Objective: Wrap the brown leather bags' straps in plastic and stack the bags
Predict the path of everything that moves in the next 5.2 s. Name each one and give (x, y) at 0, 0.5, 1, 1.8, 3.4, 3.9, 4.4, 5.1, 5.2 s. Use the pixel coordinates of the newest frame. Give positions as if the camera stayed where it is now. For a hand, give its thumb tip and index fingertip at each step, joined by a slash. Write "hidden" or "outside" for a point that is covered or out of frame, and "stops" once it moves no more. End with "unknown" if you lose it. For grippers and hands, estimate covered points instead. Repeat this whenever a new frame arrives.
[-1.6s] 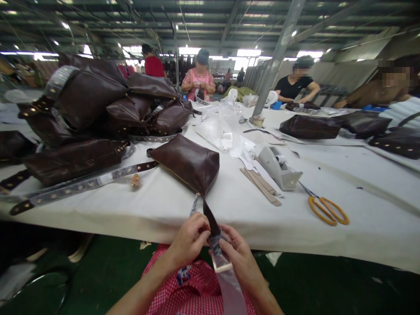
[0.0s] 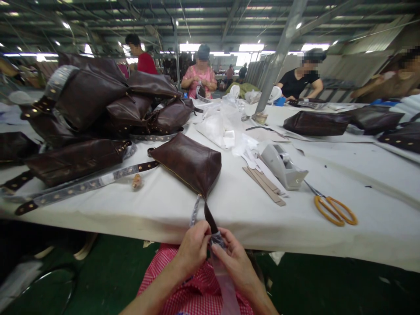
brown leather bag with studded strap: (190, 163) (189, 162) (189, 162) (189, 163) hidden (192, 166) (200, 166) stops
short clear plastic sleeve: (222, 271) (211, 268) (184, 267) (180, 266) hidden (178, 266) (192, 240) (199, 227) (200, 225)
left hand: (207, 236)/(209, 241) (204, 235)/(209, 238) (200, 230)/(199, 230) (194, 230)/(193, 240) unknown
right hand: (212, 244)/(211, 232) (219, 233)/(212, 232) (207, 234)/(204, 240) (202, 230)/(200, 235) unknown

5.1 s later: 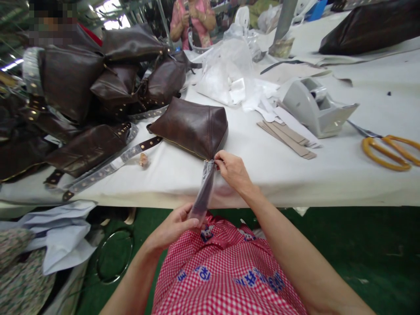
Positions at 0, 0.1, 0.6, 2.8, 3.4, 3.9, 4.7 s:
brown leather bag with studded strap: (193, 129) (193, 128) (191, 127) (188, 123) (189, 122) (171, 126) (211, 142)
short clear plastic sleeve: (203, 194) (205, 193) (201, 194) (295, 126) stops
left hand: (202, 222)/(206, 214) (203, 222)/(208, 210) (203, 194)/(204, 194) (150, 165)/(134, 161) (148, 168)/(138, 164) (145, 163)/(134, 160) (195, 187)/(193, 181)
right hand: (217, 160)/(214, 163) (216, 160)/(213, 163) (216, 165)/(215, 164) (204, 145)/(202, 138) (140, 146)/(136, 144) (169, 140)/(175, 131) (244, 242)/(238, 224)

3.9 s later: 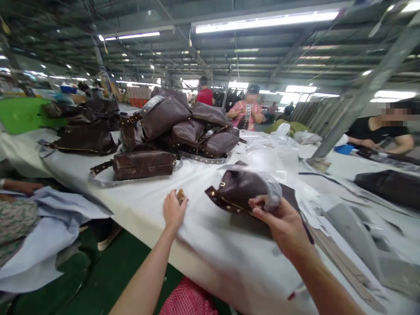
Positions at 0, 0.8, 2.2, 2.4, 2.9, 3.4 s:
brown leather bag with studded strap: (253, 197) (284, 230) (291, 222) (287, 221) (283, 220) (305, 225)
left hand: (185, 199)/(177, 191) (238, 264)/(239, 255) (289, 292)/(268, 272) outside unknown
right hand: (253, 211)/(257, 204) outside unknown

